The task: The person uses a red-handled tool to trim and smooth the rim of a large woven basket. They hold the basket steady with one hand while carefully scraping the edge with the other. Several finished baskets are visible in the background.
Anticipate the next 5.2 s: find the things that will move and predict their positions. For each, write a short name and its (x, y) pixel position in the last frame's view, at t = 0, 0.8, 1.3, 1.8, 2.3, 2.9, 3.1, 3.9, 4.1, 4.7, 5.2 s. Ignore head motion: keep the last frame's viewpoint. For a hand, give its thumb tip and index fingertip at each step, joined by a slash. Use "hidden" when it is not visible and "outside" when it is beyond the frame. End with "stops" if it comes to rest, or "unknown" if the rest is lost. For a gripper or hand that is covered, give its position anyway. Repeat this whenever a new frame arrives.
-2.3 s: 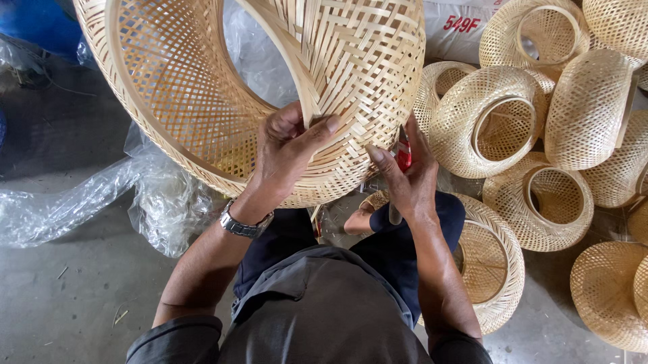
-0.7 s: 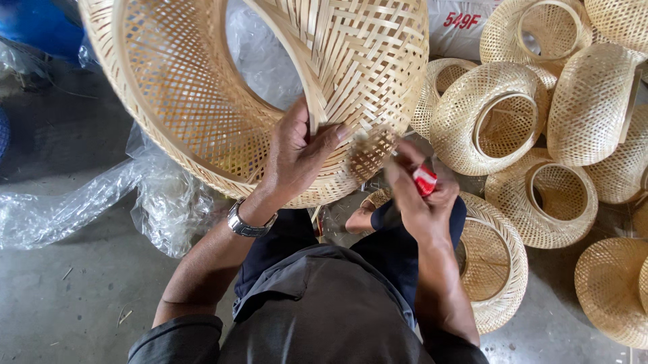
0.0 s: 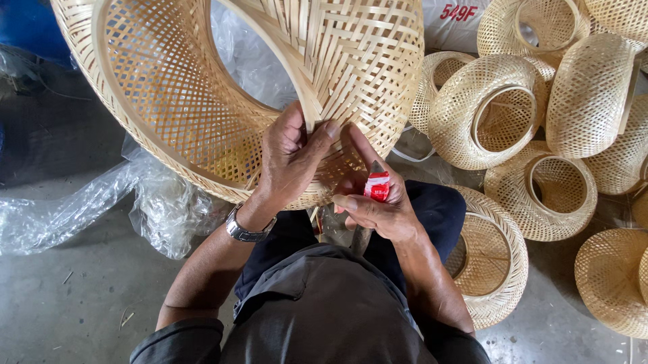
large woven bamboo basket: (241, 69) (236, 67) (238, 65) (228, 75) (221, 77) (225, 71) (225, 71) (218, 78) stops
knife with red grip: (376, 190) (369, 191) (428, 156) (405, 149) (403, 158) (445, 149) (414, 151) (385, 141) stops
left hand: (332, 125)/(331, 112) (333, 131)/(332, 116) (340, 140)/(334, 114) (335, 109)/(341, 99) (355, 132)/(339, 102) (353, 131)/(350, 115) (354, 130)/(353, 119) (361, 133)/(355, 117) (359, 133)/(356, 115) (362, 134)/(356, 121) (362, 136)/(360, 122)
right hand: (344, 201)/(354, 130) (339, 206)/(349, 131) (396, 152)/(434, 105) (376, 142)/(405, 102) (376, 154)/(406, 115) (443, 148)/(432, 149) (415, 147)/(416, 120) (383, 162)/(400, 128) (383, 159)/(397, 125) (386, 153)/(402, 120) (384, 155)/(395, 125)

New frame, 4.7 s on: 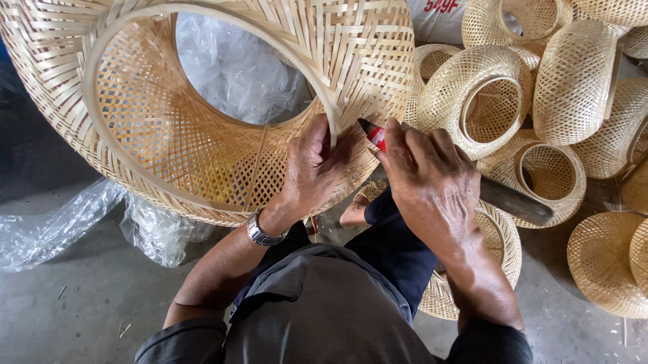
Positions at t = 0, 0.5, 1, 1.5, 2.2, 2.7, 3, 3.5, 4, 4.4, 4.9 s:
large woven bamboo basket: (205, 83) (206, 83) (202, 84) (201, 83) (196, 80) (230, 80) (230, 80) (229, 81) (226, 81) stops
knife with red grip: (381, 141) (378, 138) (371, 142) (366, 150) (366, 149) (401, 158) (402, 158) (398, 144) (383, 135) (377, 128) (374, 129)
left hand: (353, 134)/(346, 121) (353, 136)/(350, 122) (344, 140)/(347, 122) (337, 135)/(337, 117) (336, 135)/(335, 123) (314, 123)/(314, 117) (321, 134)/(317, 119) (336, 130)/(331, 107) (337, 132)/(331, 109) (338, 139)/(326, 114) (338, 140)/(328, 107)
right hand: (378, 152)/(392, 119) (375, 155)/(385, 123) (370, 153)/(380, 131) (371, 166)/(377, 134) (375, 152)/(370, 135) (375, 144)/(400, 108) (377, 147)/(400, 113) (352, 151)/(357, 114) (348, 143)/(342, 117) (353, 141)/(347, 116) (356, 138)/(349, 115)

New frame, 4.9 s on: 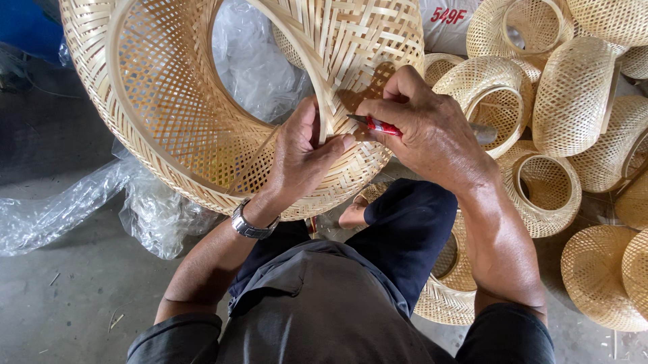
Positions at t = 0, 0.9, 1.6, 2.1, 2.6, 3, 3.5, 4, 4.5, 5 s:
large woven bamboo basket: (241, 75) (231, 65) (230, 69) (227, 72) (223, 76) (222, 80) (222, 78) (219, 79) (218, 81) (213, 73)
knife with red grip: (386, 127) (408, 147) (422, 151) (436, 153) (387, 152) (387, 145) (382, 146) (382, 148) (381, 142) (361, 139)
left hand: (350, 136)/(342, 103) (340, 131)/(335, 126) (349, 139)/(345, 119) (349, 140)/(346, 124) (354, 144)/(350, 125) (354, 148)/(354, 127) (355, 144)/(357, 123) (357, 146)/(357, 119) (358, 141)/(360, 118) (331, 147)/(343, 118)
right hand: (368, 135)/(362, 112) (367, 148)/(419, 88) (403, 140)/(431, 111) (438, 150)/(428, 131) (380, 161)/(401, 140) (380, 158)/(402, 130) (379, 166)/(395, 131) (384, 163)/(387, 137) (384, 153)/(387, 138) (362, 153)/(376, 126)

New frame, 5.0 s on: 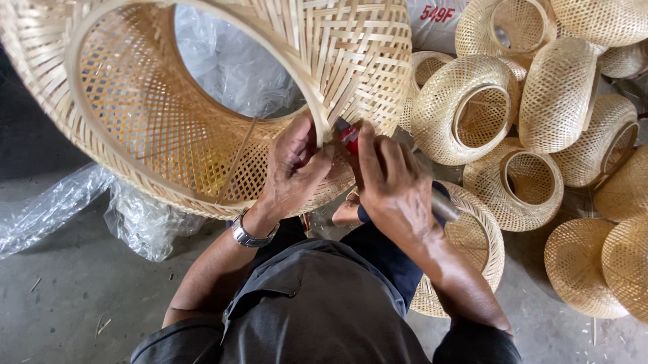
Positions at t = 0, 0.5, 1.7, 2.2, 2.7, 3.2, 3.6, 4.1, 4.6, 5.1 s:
large woven bamboo basket: (202, 75) (197, 73) (214, 78) (214, 80) (210, 80) (218, 81) (216, 81) (203, 78) (192, 83) (191, 76)
knife with red grip: (352, 141) (393, 163) (357, 156) (379, 139) (377, 136) (374, 140) (376, 140) (363, 130) (355, 120) (345, 125)
left hand: (322, 149)/(334, 121) (312, 119)/(312, 122) (328, 132)/(328, 106) (339, 132)/(335, 116) (345, 134)/(340, 122) (349, 137)/(348, 110) (356, 141)/(347, 116) (343, 136)/(340, 101) (341, 128)/(321, 85) (320, 141)/(323, 81)
right hand: (353, 155)/(367, 128) (381, 161)/(390, 125) (343, 172)/(344, 126) (377, 151)/(392, 119) (373, 152)/(389, 117) (368, 154)/(380, 127) (383, 151)/(379, 134) (362, 143)/(366, 118) (365, 133)/(360, 122) (350, 135)/(353, 100)

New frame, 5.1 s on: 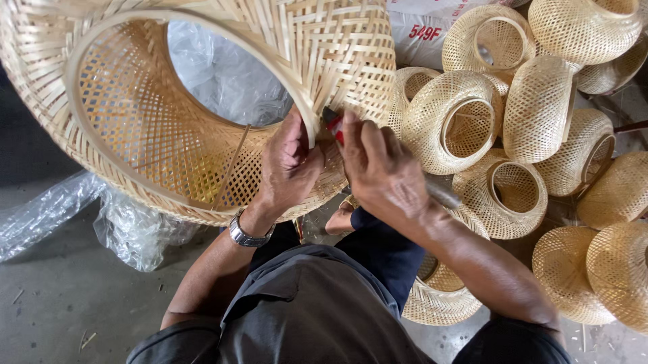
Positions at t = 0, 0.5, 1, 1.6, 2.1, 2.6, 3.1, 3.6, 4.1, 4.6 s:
large woven bamboo basket: (194, 87) (188, 86) (187, 89) (189, 94) (191, 95) (194, 90) (194, 88) (197, 87) (200, 86) (235, 91)
knife with red grip: (340, 131) (337, 130) (339, 130) (342, 128) (344, 131) (341, 135) (345, 123) (341, 130) (355, 141) (403, 143)
left hand: (317, 148)/(320, 91) (310, 142)/(304, 84) (319, 135)/(312, 92) (333, 131)/(315, 83) (331, 139)/(316, 87) (319, 136)/(320, 113) (322, 120)/(317, 115) (322, 124)/(321, 106) (316, 124)/(317, 118) (315, 116)/(315, 111)
right hand: (345, 141)/(348, 108) (348, 146)/(348, 112) (350, 150)/(347, 114) (352, 150)/(355, 116) (346, 152)/(356, 119) (347, 156)/(346, 126) (362, 145)/(346, 117) (351, 148)/(338, 122) (366, 148)/(346, 132) (366, 148)/(404, 96)

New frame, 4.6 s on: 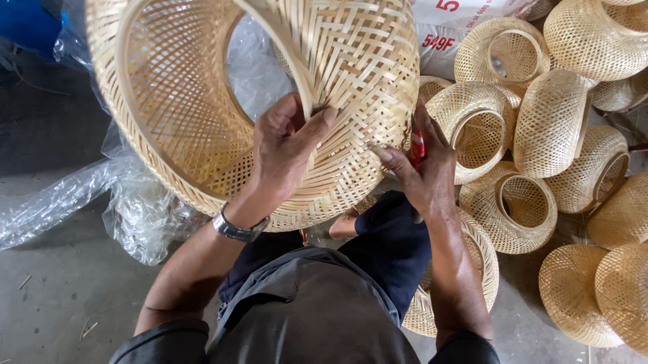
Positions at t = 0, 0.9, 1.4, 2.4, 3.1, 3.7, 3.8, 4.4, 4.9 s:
large woven bamboo basket: (253, 85) (267, 91) (271, 95) (274, 97) (279, 95) (278, 95) (280, 96) (276, 95) (282, 97)
knife with red grip: (417, 148) (419, 140) (411, 145) (391, 144) (386, 150) (379, 154) (383, 154) (443, 141) (447, 138)
left hand: (332, 115)/(332, 110) (354, 143)/(353, 113) (357, 149)/(355, 127) (356, 150)/(353, 130) (354, 154)/(353, 133) (350, 155)/(353, 130) (353, 154)/(354, 127) (358, 153)/(357, 135) (360, 145)/(358, 132)
right hand: (380, 150)/(420, 100) (386, 137)/(376, 125) (398, 135)/(372, 130) (388, 149)/(368, 134) (381, 149)/(363, 138) (383, 151)/(361, 143) (378, 150)/(361, 142) (415, 130)/(446, 85) (417, 127)/(449, 90)

